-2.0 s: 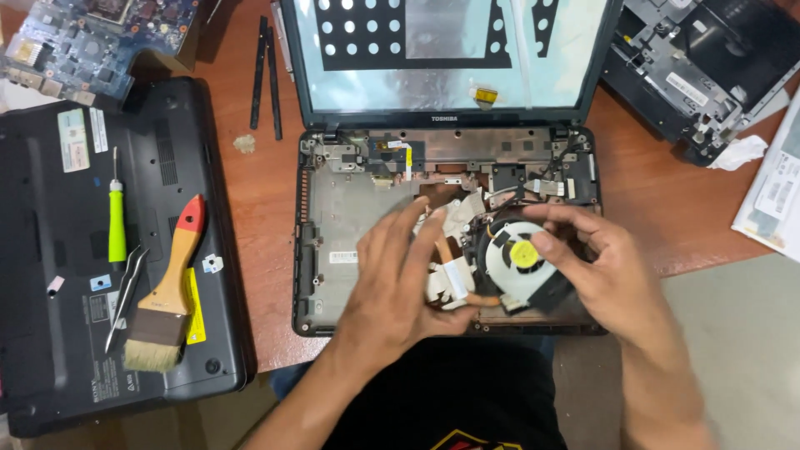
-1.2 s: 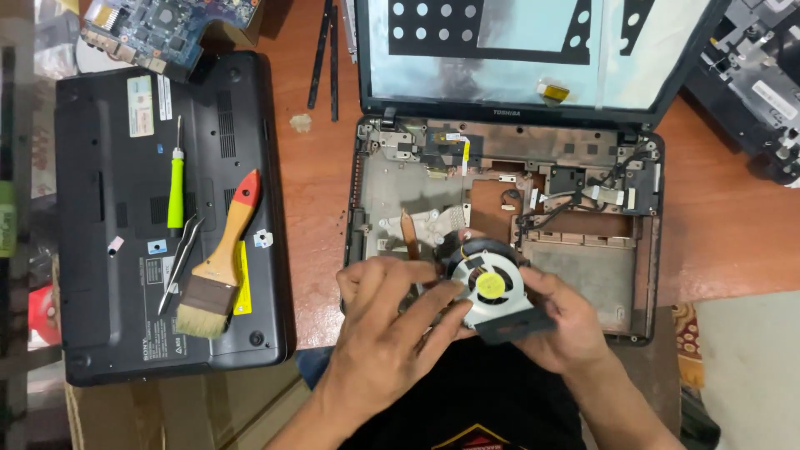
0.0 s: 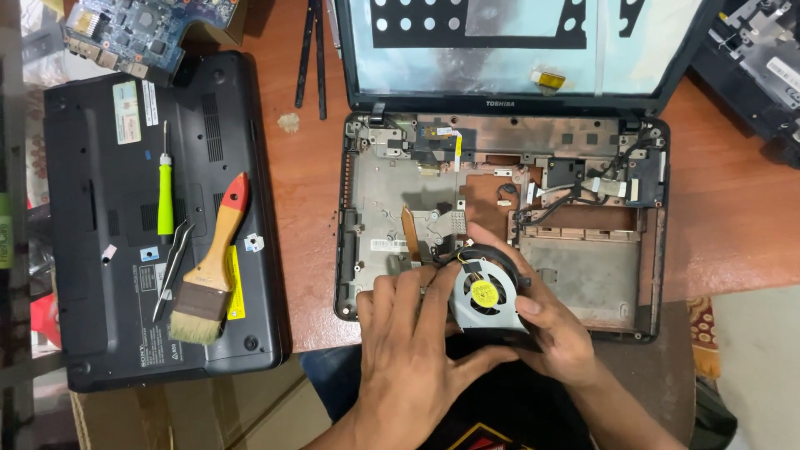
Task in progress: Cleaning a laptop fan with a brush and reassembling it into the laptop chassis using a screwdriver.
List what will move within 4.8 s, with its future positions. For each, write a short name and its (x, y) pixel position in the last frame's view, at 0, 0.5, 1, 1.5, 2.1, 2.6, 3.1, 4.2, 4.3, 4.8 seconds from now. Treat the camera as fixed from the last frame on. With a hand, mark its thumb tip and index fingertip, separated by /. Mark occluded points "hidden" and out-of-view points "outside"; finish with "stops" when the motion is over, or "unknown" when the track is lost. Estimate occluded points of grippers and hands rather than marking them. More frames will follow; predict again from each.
laptop cooling fan with copper heatsink: (470, 283) (466, 291) (462, 290) (463, 297) (458, 297) (458, 302) (464, 303) (472, 299) stops
left hand: (518, 352)/(455, 271) (498, 335)/(446, 266) (501, 344)/(451, 269) (462, 281)/(453, 260) (450, 272)/(442, 270) (443, 277)/(455, 280) (445, 277)/(452, 278) (469, 277)/(460, 261) stops
right hand: (516, 298)/(476, 231) (499, 320)/(464, 252) (487, 308)/(472, 252) (488, 307)/(470, 259) (483, 313)/(464, 256) (471, 341)/(454, 260) (482, 323)/(468, 257) (493, 326)/(485, 258) (492, 325)/(483, 259) (491, 321)/(477, 261)

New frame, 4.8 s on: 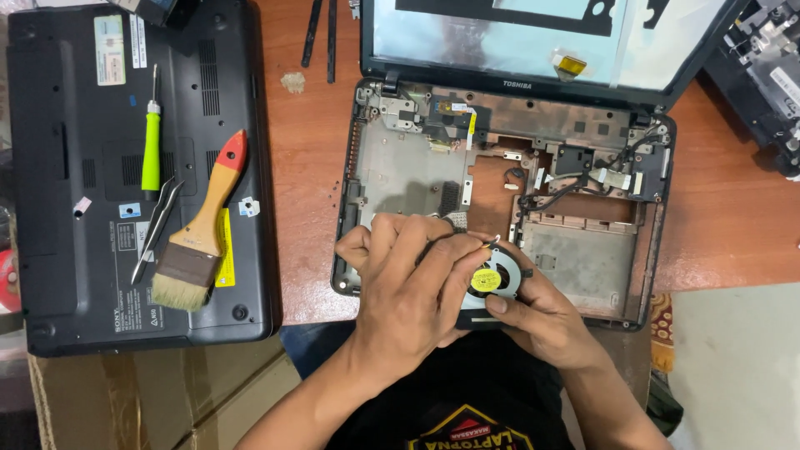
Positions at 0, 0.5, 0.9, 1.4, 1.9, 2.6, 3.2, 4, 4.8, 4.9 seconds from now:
laptop cooling fan with copper heatsink: (480, 278) (481, 276) (501, 237) (503, 241) (498, 232) (500, 236) (498, 235) (491, 231) (487, 237) (486, 237)
green-handled screwdriver: (152, 134) (152, 134) (152, 134) (152, 134) (152, 134) (152, 134) (152, 134) (152, 134) (146, 126) (109, 112)
left hand: (484, 249)/(476, 243) (484, 251)/(480, 238) (429, 260)/(355, 202) (485, 279)/(476, 268) (485, 286)/(466, 277) (491, 273)/(491, 251) (488, 275)/(490, 253) (474, 282)/(469, 282) (145, 161)/(121, 173) (101, 155)/(90, 168)
right hand: (492, 301)/(480, 241) (497, 290)/(479, 249) (534, 257)/(521, 205) (529, 271)/(532, 215) (514, 246)/(504, 225) (512, 256)/(500, 224) (501, 264)/(496, 224) (500, 261)/(501, 236) (481, 258)/(489, 232) (480, 259)/(487, 233)

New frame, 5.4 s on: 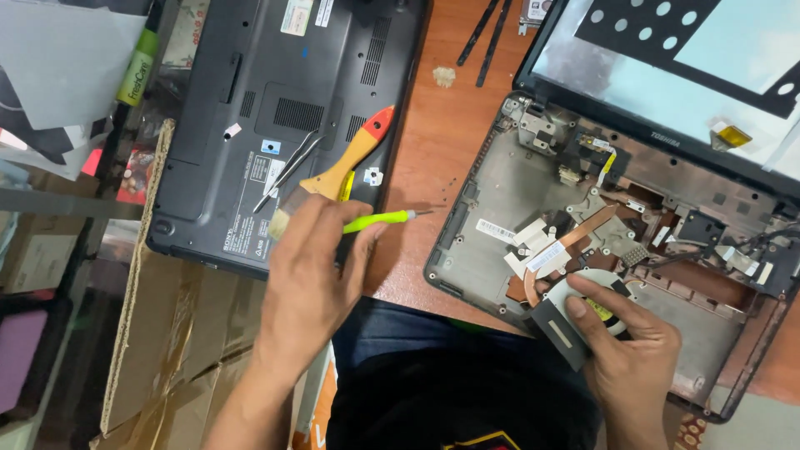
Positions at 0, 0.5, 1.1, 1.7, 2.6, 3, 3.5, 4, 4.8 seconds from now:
laptop cooling fan with copper heatsink: (580, 280) (580, 279) (579, 283) (593, 288) (605, 288) (605, 292) (604, 295) (595, 294) (602, 287)
green-handled screwdriver: (389, 217) (398, 211) (504, 293) (505, 309) (518, 313) (517, 314) (519, 313) (514, 312) (546, 300)
left hand: (377, 226)/(370, 211) (389, 220)/(384, 209) (485, 293)/(482, 284) (484, 310)/(479, 297) (496, 319)/(499, 307) (495, 320)/(498, 308) (497, 318)/(504, 312) (497, 319)/(503, 303) (536, 311)/(535, 296)
right hand: (571, 296)/(578, 278) (570, 296)/(575, 280) (556, 318)/(565, 293) (574, 316)/(576, 305) (584, 317)/(589, 307) (585, 322)/(590, 312) (588, 328)/(593, 318) (578, 322)/(583, 312) (594, 303)/(633, 276)

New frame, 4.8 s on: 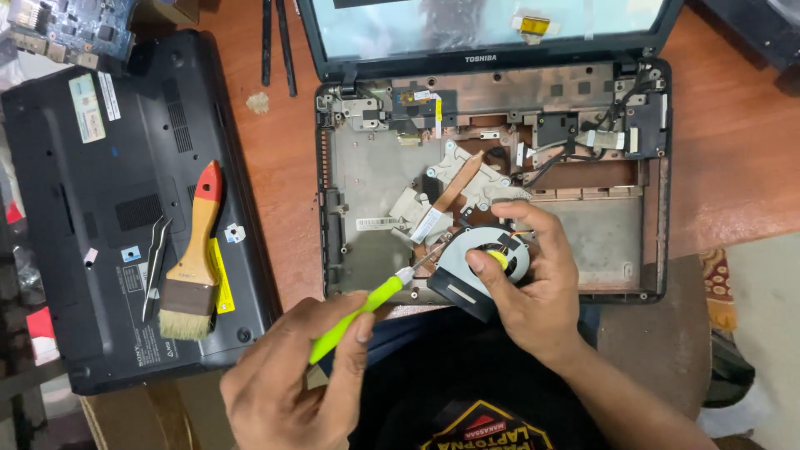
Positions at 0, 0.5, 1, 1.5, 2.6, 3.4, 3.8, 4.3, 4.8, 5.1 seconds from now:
laptop cooling fan with copper heatsink: (475, 236) (470, 239) (469, 242) (465, 243) (463, 242) (466, 235) (475, 212) (474, 211) stops
green-handled screwdriver: (379, 296) (408, 295) (427, 292) (427, 301) (412, 292) (415, 266) (311, 290) (225, 288) (253, 269) (247, 286)
left hand: (366, 315)/(360, 301) (404, 319)/(397, 299) (432, 312)/(425, 306) (446, 344)/(444, 307) (458, 316)/(393, 271) (405, 280)/(397, 283) (302, 312)/(294, 295) (227, 300)/(221, 289) (250, 275)/(257, 271) (242, 296)/(249, 285)
right hand: (474, 255)/(498, 212) (469, 257)/(485, 228) (465, 259)/(480, 232) (460, 266)/(482, 233) (460, 267)/(481, 230) (475, 249)/(489, 226) (462, 272)/(484, 224) (458, 273)/(469, 229) (463, 274)/(475, 247) (462, 269)/(468, 252)

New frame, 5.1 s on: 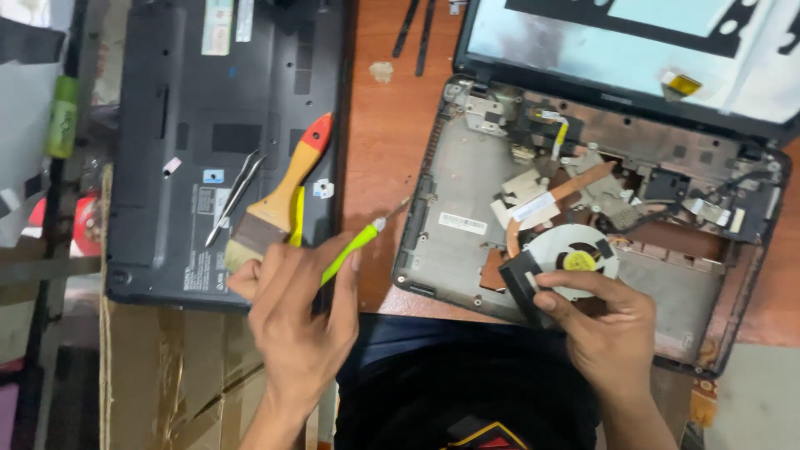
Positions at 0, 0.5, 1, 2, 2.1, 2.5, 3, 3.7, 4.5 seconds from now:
laptop cooling fan with copper heatsink: (561, 234) (565, 240) (568, 245) (566, 249) stops
green-handled screwdriver: (358, 243) (475, 312) (495, 313) (472, 311) (472, 310) (448, 292) (494, 303) (486, 299) (509, 300)
left hand: (351, 250)/(358, 241) (465, 319)/(467, 301) (468, 325)/(487, 316) (459, 321)/(473, 304) (461, 321)/(472, 300) (442, 300)/(440, 283) (492, 311)/(486, 294) (488, 311)/(479, 291) (510, 313)/(500, 297)
right hand: (536, 290)/(545, 276) (534, 307)/(539, 279) (536, 309)/(541, 292) (532, 308)/(535, 292) (531, 311)/(537, 290) (526, 308)/(543, 269) (519, 294)/(544, 267) stops

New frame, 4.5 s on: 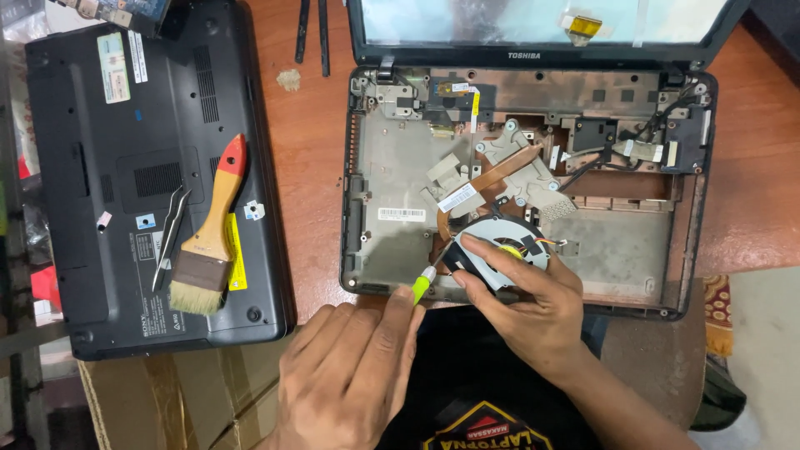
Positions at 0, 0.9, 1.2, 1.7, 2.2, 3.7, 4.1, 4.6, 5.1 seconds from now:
green-handled screwdriver: (418, 290) (402, 290) (396, 286) (400, 275) (397, 282) (261, 239) (342, 296) (391, 304) (404, 292)
left hand: (421, 303)/(407, 289) (431, 312)/(377, 268) (419, 312)/(374, 257) (371, 301)/(404, 282) (394, 305)/(384, 289) (259, 251)/(266, 221) (329, 308)/(337, 289) (375, 312)/(382, 292) (394, 306)/(398, 286)
right hand: (456, 274)/(470, 240) (457, 274)/(476, 235) (460, 274)/(477, 235) (455, 274)/(474, 235) (456, 274)/(474, 235) (458, 273)/(478, 223) (467, 266)/(477, 241) (477, 281)/(481, 267) (483, 282)/(489, 258)

